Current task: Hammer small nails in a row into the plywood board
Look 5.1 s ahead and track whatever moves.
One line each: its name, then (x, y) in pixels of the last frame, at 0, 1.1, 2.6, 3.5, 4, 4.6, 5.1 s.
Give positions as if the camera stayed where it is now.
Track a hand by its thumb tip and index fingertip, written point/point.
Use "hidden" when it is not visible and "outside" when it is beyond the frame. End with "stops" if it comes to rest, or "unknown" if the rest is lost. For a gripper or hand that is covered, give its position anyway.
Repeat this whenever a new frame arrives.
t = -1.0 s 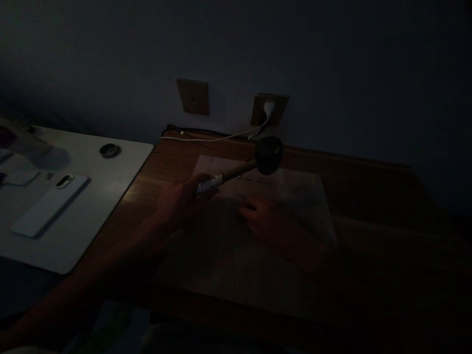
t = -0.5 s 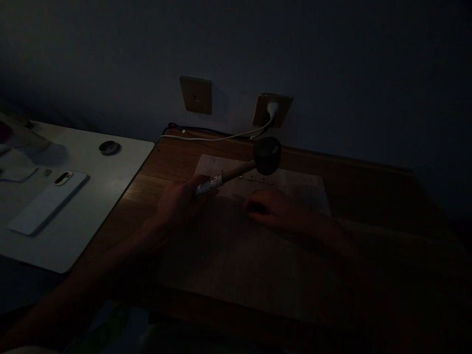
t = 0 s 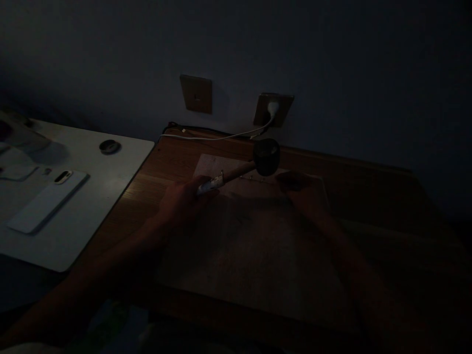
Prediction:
black rubber mallet with wooden handle: (245, 168) (260, 177) (247, 168) (252, 170) (279, 175) (265, 164) (265, 165)
small metal nail: (277, 178) hidden (286, 186) stops
left hand: (214, 192)/(210, 183) (226, 192)/(224, 182) (217, 189)/(212, 181) (221, 191)/(216, 182) (242, 191)/(238, 183) (232, 187)/(226, 178) (233, 188)/(227, 180)
right hand: (277, 182)/(274, 181) (279, 190)/(291, 170) (287, 185)/(285, 184) (286, 186)/(285, 182) (285, 190)/(295, 176) (244, 228)/(232, 220) (250, 239)/(246, 239)

